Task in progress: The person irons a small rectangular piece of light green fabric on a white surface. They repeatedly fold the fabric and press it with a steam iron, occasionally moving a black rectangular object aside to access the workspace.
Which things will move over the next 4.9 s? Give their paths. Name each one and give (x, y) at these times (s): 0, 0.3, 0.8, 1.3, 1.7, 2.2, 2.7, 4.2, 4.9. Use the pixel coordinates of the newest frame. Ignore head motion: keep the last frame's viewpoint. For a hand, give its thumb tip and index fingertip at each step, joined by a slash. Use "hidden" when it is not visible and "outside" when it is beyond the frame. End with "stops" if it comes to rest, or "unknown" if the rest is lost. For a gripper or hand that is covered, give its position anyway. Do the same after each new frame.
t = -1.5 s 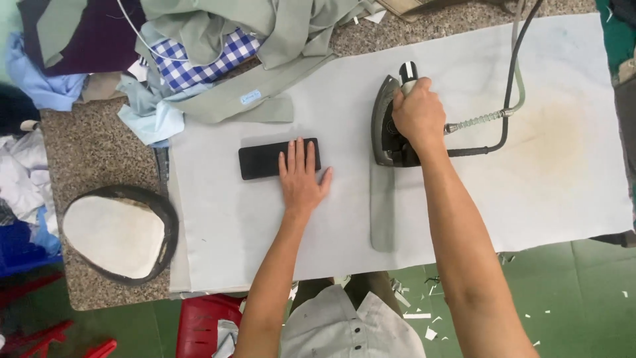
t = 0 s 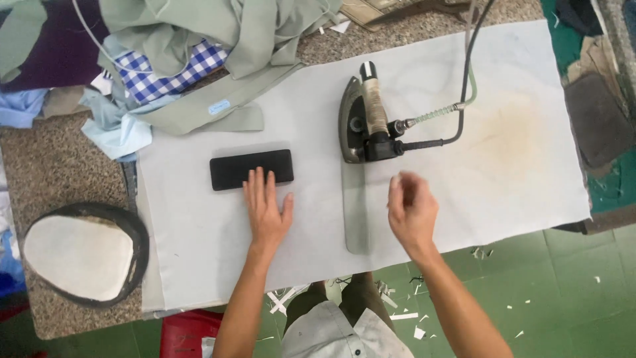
left hand: (291, 195)/(272, 172) (351, 198)/(354, 178) (354, 199)/(354, 175) (354, 199)/(359, 178) (362, 202)/(361, 181) (359, 200)/(359, 179) (360, 201)/(357, 177) (362, 214)/(368, 193) (363, 215)/(368, 193)
right hand: (395, 181)/(401, 176) (363, 234)/(371, 231) (359, 229)/(371, 229) (361, 232)/(362, 240) (373, 136)/(380, 118) (366, 101)/(372, 63) (354, 100)/(371, 73) (362, 234)/(364, 240) (361, 236)/(367, 242)

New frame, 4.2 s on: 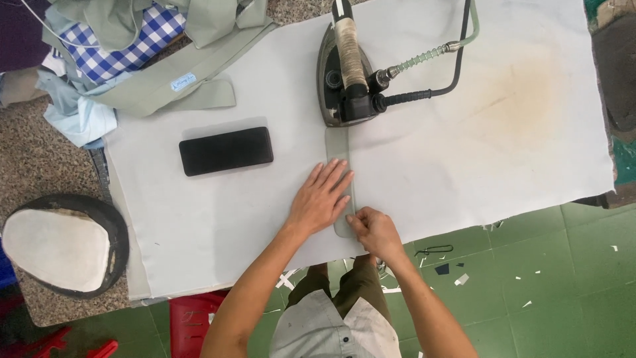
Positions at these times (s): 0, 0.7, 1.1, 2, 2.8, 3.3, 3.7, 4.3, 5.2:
steam iron: (347, 74) (347, 74) (347, 74) (347, 102) (354, 111) stops
left hand: (350, 196)/(356, 173) (351, 198)/(356, 173) (351, 199)/(355, 173) (356, 220)/(354, 192) (345, 213)/(350, 193) (346, 217)/(350, 197) (347, 217)/(348, 202) (348, 217)/(346, 206) (347, 224)/(351, 210)
right hand: (352, 217)/(355, 223) (350, 220)/(357, 226) (350, 220)/(354, 227) (349, 92)/(357, 51) (392, 199)/(392, 194) (354, 231)/(359, 228) (354, 229)/(356, 228) (351, 228)/(355, 229) (356, 231)/(354, 236)

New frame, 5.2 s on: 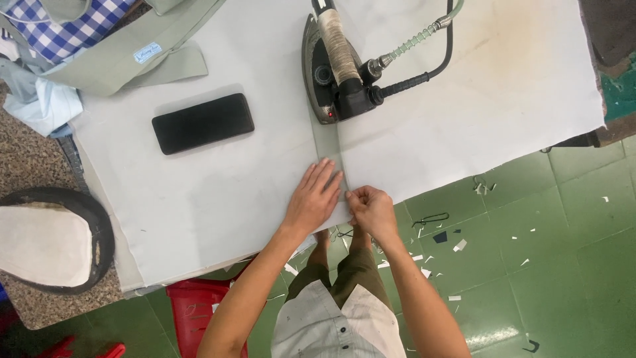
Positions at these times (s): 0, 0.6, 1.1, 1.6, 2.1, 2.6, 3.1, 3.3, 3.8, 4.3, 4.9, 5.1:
steam iron: (334, 68) (334, 68) (334, 68) (334, 68) (334, 68) (333, 70) (348, 125) (347, 128) (345, 129) (346, 131) (340, 211) (342, 225)
small light green fabric strip: (329, 148) (330, 148) (329, 147) (329, 148) (329, 159) (328, 155) (329, 172) (328, 173) (329, 174) (329, 173) (322, 130) (328, 149)
left hand: (339, 188)/(342, 173) (338, 188)/(345, 173) (338, 188)/(346, 174) (337, 189)/(346, 174) (350, 213)/(350, 192) (353, 217)/(348, 191) (354, 220)/(346, 193) (354, 222)/(346, 194) (350, 215)/(346, 194) (349, 218)/(347, 194) (315, 153)/(323, 126) (322, 144)/(334, 113)
right hand: (349, 195)/(348, 200) (350, 195)/(347, 200) (347, 196)/(347, 200) (351, 196)/(348, 203) (316, 110)/(341, 71) (315, 26)/(334, 30) (327, 96)/(349, 98) (328, 98)/(350, 100) (329, 100)/(349, 88) (322, 101)/(347, 94) (328, 191)/(356, 188) (328, 214)/(355, 209)

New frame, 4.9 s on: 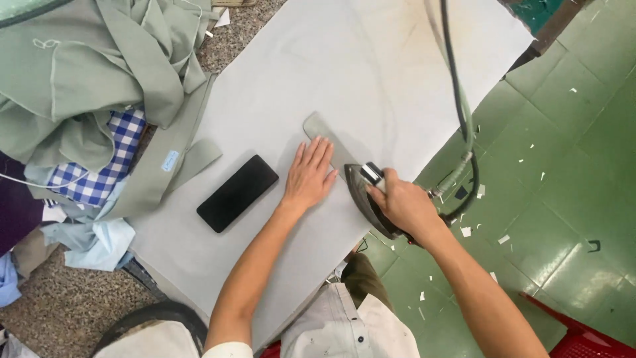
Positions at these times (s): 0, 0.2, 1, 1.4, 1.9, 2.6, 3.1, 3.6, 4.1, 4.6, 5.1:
steam iron: (383, 202) (390, 213) (370, 172) (370, 173) (370, 175) (374, 166) (382, 75) stops
black rectangular block: (237, 193) (237, 193) (237, 193) (245, 190) (257, 176) (291, 184) (355, 167) (357, 165) (251, 199) (232, 204) (232, 204)
small light green fabric strip: (333, 149) (344, 162) (323, 136) (323, 136) (323, 136) (323, 136) (323, 136) (323, 136) (323, 136) (323, 136) (348, 168)
left hand: (337, 169)/(333, 146) (337, 160)/(334, 132) (270, 167)/(238, 138) (271, 191)/(253, 165) (280, 175)/(258, 151) (308, 179)/(285, 161) (370, 154)/(342, 148) (371, 153)/(343, 146) (286, 185)/(262, 179) (338, 157)/(315, 144) (338, 138)/(309, 122)
right hand: (368, 189)/(385, 177) (377, 207)/(394, 194) (356, 159)/(379, 159) (357, 161)/(377, 161) (357, 162)/(377, 162) (357, 157)/(378, 152) (403, 104)/(398, 64) (364, 64)/(369, 32) stops

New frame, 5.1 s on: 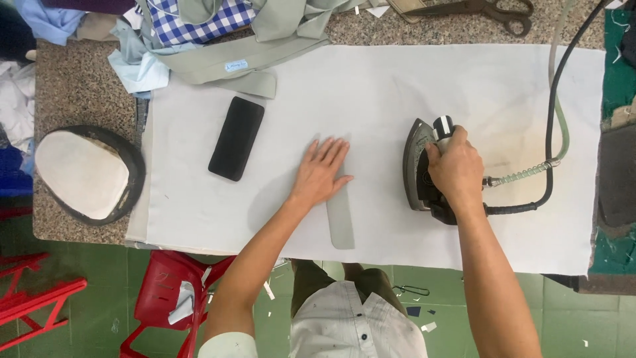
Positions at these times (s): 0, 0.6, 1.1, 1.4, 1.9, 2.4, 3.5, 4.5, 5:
steam iron: (433, 171) (431, 173) (359, 208) (336, 219) (322, 216) (307, 214) (286, 201) (288, 207) (309, 213)
black rectangular block: (237, 138) (237, 138) (227, 120) (228, 123) (228, 123) (228, 123) (228, 123) (209, 144) (195, 160)
small light green fabric strip: (338, 204) (310, 205) (285, 202) (284, 200) (284, 198) (276, 197) hidden hidden (254, 191)
left hand: (354, 177)/(348, 144) (270, 191)/(241, 170) (216, 142)/(219, 130) (277, 204)/(268, 191) (277, 197)/(271, 192) (267, 195)/(268, 201) (260, 199)/(270, 197) (228, 147)/(212, 120) (254, 200)/(253, 188)
right hand: (430, 150)/(456, 136) (434, 144)/(441, 152) (349, 212)/(361, 202) (327, 239)/(327, 222) (314, 230)/(311, 225) (298, 226)/(293, 221) (287, 211)/(272, 208) (283, 224)/(275, 202) (302, 233)/(298, 208)

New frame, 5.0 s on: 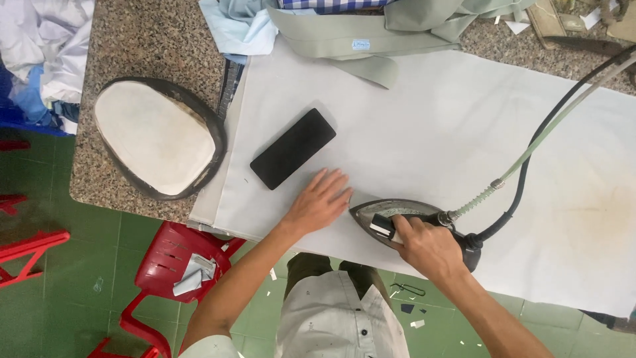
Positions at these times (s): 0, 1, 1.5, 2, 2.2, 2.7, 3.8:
steam iron: (409, 228) (416, 230) (393, 209) (397, 213) (398, 212) (385, 206) (444, 157)
black rectangular block: (293, 148) (293, 148) (292, 146) (416, 278) (471, 258) (456, 237) (396, 206)
small light green fabric strip: (360, 197) (360, 201) hidden hidden hidden hidden (441, 226)
left hand: (350, 204)/(353, 191) (350, 214)/(355, 192) (309, 159)/(291, 130) (431, 286)/(417, 263) (473, 267)/(489, 247) (457, 245)/(479, 227) (395, 222)/(408, 193)
right hand: (396, 246)/(399, 221) (455, 268)/(430, 236) (371, 215)/(385, 197) (374, 210)/(371, 181) (372, 211)/(381, 189) (357, 207)/(376, 193) (422, 148)/(443, 134)

